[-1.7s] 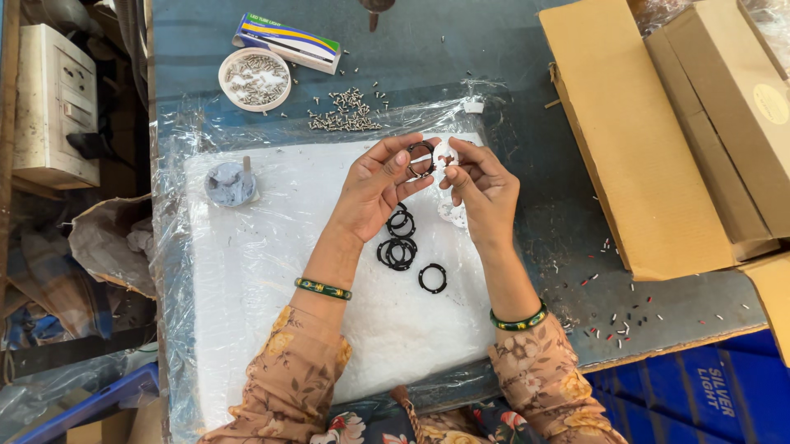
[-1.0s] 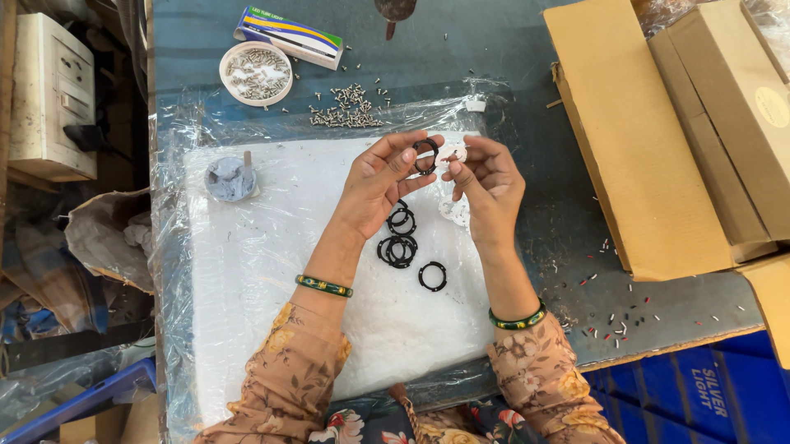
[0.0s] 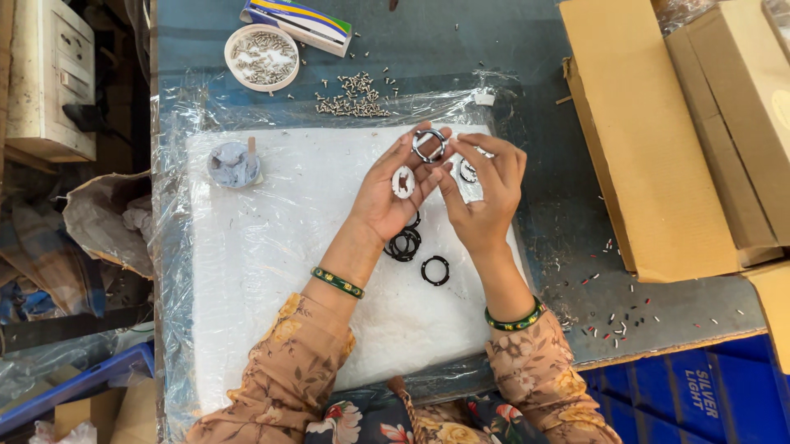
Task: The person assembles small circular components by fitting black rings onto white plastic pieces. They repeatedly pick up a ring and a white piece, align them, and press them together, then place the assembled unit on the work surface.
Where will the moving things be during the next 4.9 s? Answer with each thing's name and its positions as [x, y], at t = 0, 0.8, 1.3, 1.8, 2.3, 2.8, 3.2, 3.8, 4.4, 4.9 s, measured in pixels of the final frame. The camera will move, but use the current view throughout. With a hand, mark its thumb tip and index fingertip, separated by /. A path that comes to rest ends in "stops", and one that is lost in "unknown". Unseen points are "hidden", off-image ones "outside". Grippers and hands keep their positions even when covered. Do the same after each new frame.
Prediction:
black plastic ring: [428, 146] [473, 148] [411, 193] [429, 184] [456, 167] [465, 156] [433, 139] [426, 140] stops
white slotted plastic disc: [402, 183] [392, 174] [407, 188] [419, 181] [443, 158] [464, 161] [470, 145] [458, 153] [463, 143] [480, 142]
left hand: [404, 136]/[426, 126] [357, 125]/[406, 116] [372, 125]/[426, 113] [390, 129]/[431, 125] [434, 154]/[441, 143] [449, 165]/[444, 163] [424, 148]/[423, 151] [417, 152]/[420, 133] [413, 138]/[429, 124] [419, 141]/[425, 123]
right hand: [433, 168]/[451, 144] [489, 148]/[471, 147] [415, 181]/[409, 180] [438, 169]/[429, 171] [471, 152]/[458, 155] [480, 146]/[468, 147] [485, 145]/[478, 139] [457, 167]/[471, 145] [460, 165]/[465, 149] [473, 159]/[486, 128]

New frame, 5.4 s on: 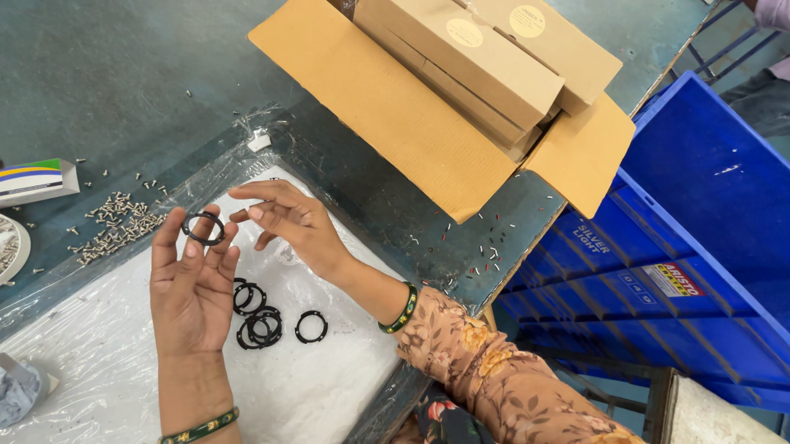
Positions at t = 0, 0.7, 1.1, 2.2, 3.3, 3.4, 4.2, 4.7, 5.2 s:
black plastic ring: [202, 228] [206, 228] [207, 229] [222, 241] [234, 248] [234, 249] [217, 248] [230, 249] [230, 252]
white slotted plastic disc: [239, 205] [237, 211] [237, 214] [225, 246] [225, 254] [225, 255] [230, 250] [222, 255] [221, 258]
left hand: [196, 244]/[180, 214] [191, 240]/[184, 208] [194, 241]/[187, 211] [210, 259]/[211, 219] [218, 265]/[221, 225] [217, 266]/[221, 226] [198, 266]/[204, 224] [208, 267]/[219, 226] [210, 269]/[221, 230]
right hand: [255, 212]/[235, 195] [248, 219]/[238, 193] [247, 222]/[235, 197] [214, 272]/[219, 224] [213, 284]/[214, 236] [213, 284]/[214, 236] [220, 275]/[231, 232] [212, 287]/[221, 243] [210, 286]/[216, 246]

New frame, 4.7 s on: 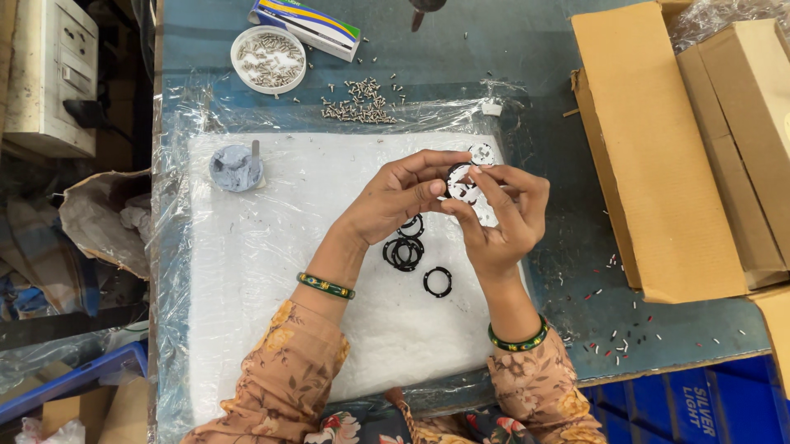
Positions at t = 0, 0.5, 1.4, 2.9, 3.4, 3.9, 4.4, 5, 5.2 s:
right hand: [438, 203]/[470, 174] [439, 201]/[467, 174] [458, 176]/[469, 163] [473, 174]/[480, 158] [472, 177]/[474, 161] [461, 192]/[469, 160] [455, 197]/[469, 162] [448, 199]/[471, 163] [446, 198]/[471, 162]

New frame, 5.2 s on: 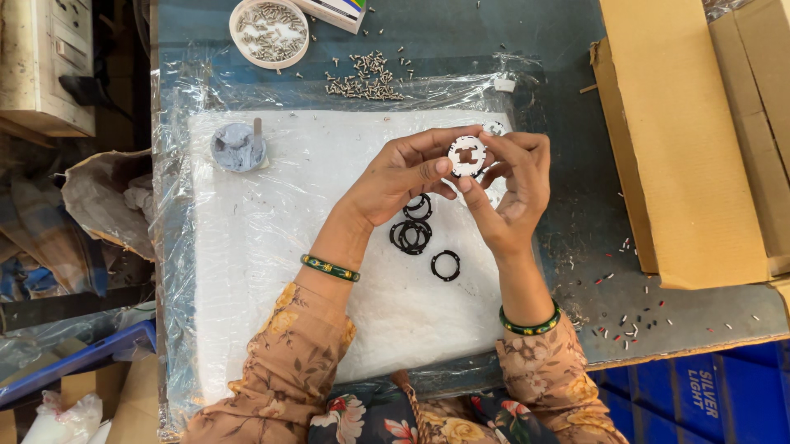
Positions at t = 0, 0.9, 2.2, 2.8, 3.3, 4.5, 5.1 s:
black plastic ring: [467, 159] [466, 162] [461, 150] [468, 149] [476, 161] [459, 145] [472, 142]
white slotted plastic disc: [467, 155] [467, 158] [479, 157] [482, 162] [477, 166] [460, 147] [474, 143]
left hand: [448, 162]/[472, 131] [447, 166]/[471, 133] [447, 166]/[465, 125] [457, 173]/[469, 129] [465, 186]/[476, 140] [454, 145]/[462, 123] [460, 152]/[462, 125]
right hand: [457, 178]/[484, 139] [453, 184]/[491, 135] [469, 166]/[501, 151] [487, 154]/[500, 148] [485, 154]/[494, 148] [474, 151]/[480, 141] [486, 144]/[485, 144]

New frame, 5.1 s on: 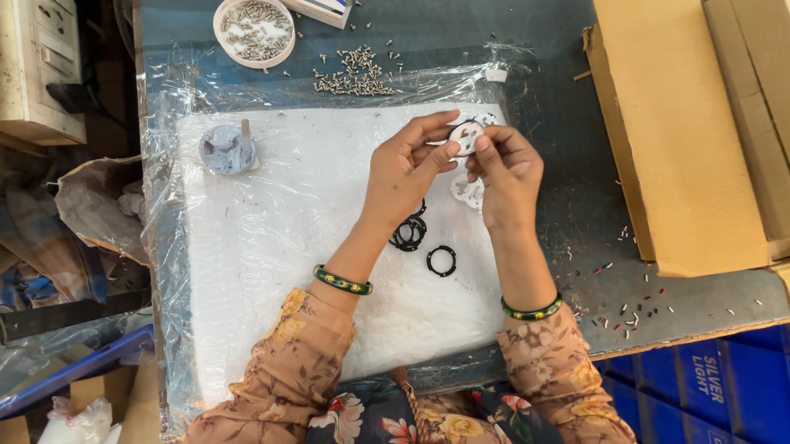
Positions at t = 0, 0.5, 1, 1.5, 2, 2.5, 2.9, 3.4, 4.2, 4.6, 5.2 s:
black plastic ring: [464, 137] [465, 136] [452, 134] [456, 138] [484, 148] [464, 162] stops
white slotted plastic disc: [467, 138] [465, 138] [452, 136] [456, 140] [484, 147] [464, 162] stops
black plastic ring: hidden hidden hidden hidden [406, 197] [404, 192] [413, 156] [439, 158] [443, 172] [446, 176] [456, 179]
black plastic ring: [412, 206] [412, 206] [412, 206] [412, 206] [412, 206] [413, 201] [423, 180] stops
white slotted plastic disc: hidden hidden hidden hidden [481, 200] [481, 200] [480, 199] [481, 174] [476, 196] [475, 201] [482, 199]
left hand: [452, 148]/[453, 120] [453, 143]/[454, 126] [440, 138]/[440, 127] [447, 143]/[443, 136] [409, 181]/[407, 167] [404, 180]/[403, 173] [414, 165]/[414, 141] [432, 174]/[441, 139] [432, 156]/[448, 148] [436, 160]/[453, 153] [442, 191]/[459, 154]
right hand: [479, 138]/[478, 138] [479, 138]/[479, 137] [455, 148]/[461, 141] [457, 143]/[469, 137] [493, 143]/[494, 132] [484, 145]/[492, 136] [481, 216]/[487, 179] [475, 200]/[483, 163] [483, 221]/[467, 181] [482, 224]/[463, 185] [491, 222]/[471, 179]

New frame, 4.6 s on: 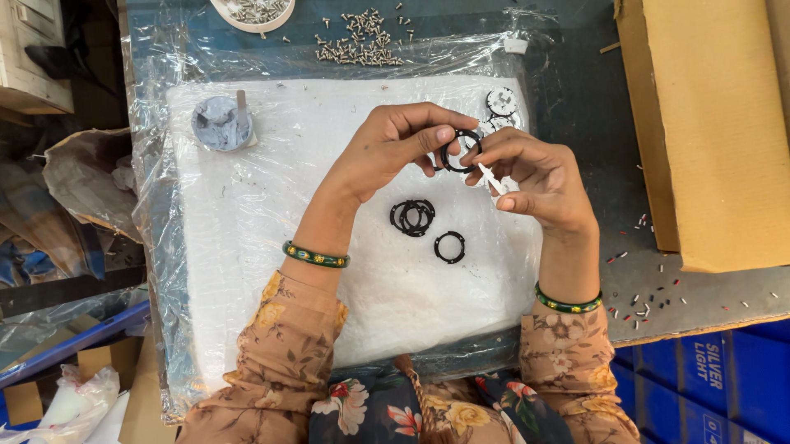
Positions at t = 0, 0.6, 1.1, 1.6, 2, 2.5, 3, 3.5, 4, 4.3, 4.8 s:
black plastic ring: [460, 150] [472, 154] [482, 151] [454, 111] [453, 115] [467, 132] [469, 137] [466, 132] [470, 135] [477, 147] [479, 146]
white slotted plastic disc: [491, 179] [499, 177] [502, 170] [499, 129] [495, 132] [502, 136] [501, 138] [504, 135] [500, 142] [484, 152] [484, 147]
left hand: [451, 132]/[469, 125] [456, 167]/[477, 125] [474, 176]/[486, 133] [451, 134]/[456, 87] [449, 138]/[460, 92] [462, 154]/[475, 114] [465, 157]/[478, 118] [460, 155]/[473, 112] [459, 154]/[472, 107] [462, 156]/[482, 120] [463, 158]/[482, 116]
right hand: [498, 204]/[479, 161] [508, 202]/[489, 155] [501, 199]/[497, 146] [484, 156]/[505, 105] [482, 159]/[502, 109] [484, 161]/[506, 109] [479, 159]/[505, 116] [484, 157]/[508, 107] [481, 170]/[505, 119] [470, 183]/[489, 126] [473, 173]/[494, 147]

